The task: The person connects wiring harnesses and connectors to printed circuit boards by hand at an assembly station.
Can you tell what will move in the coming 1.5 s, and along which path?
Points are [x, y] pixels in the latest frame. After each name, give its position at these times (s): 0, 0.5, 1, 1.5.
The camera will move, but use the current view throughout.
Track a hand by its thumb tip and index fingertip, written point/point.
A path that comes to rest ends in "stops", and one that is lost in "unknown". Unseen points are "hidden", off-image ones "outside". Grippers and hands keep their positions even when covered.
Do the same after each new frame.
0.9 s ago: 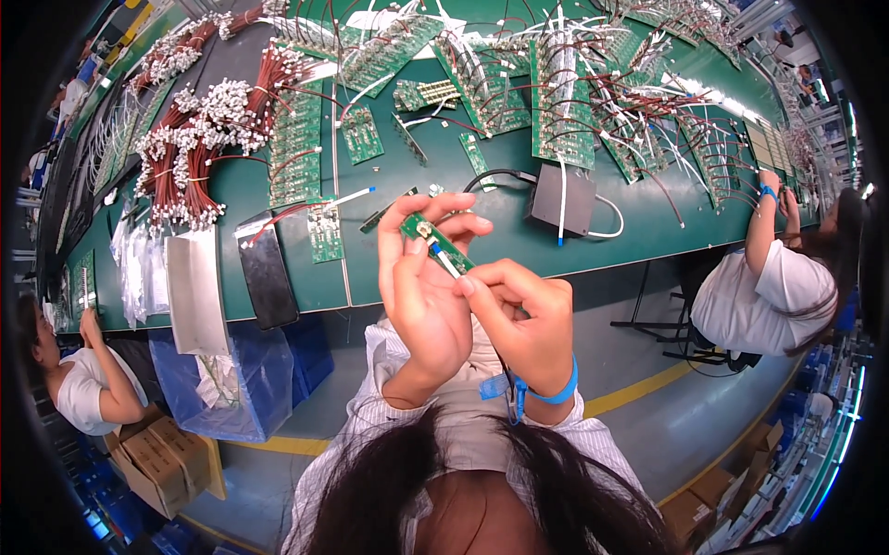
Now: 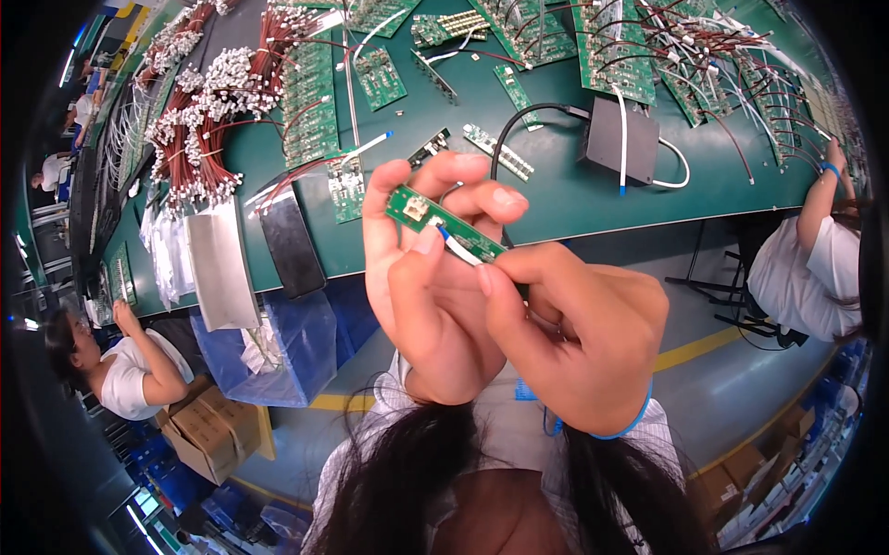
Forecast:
left hand: [403, 243]/[386, 157] [419, 252]/[397, 150] [388, 252]/[381, 161] [429, 261]/[402, 152]

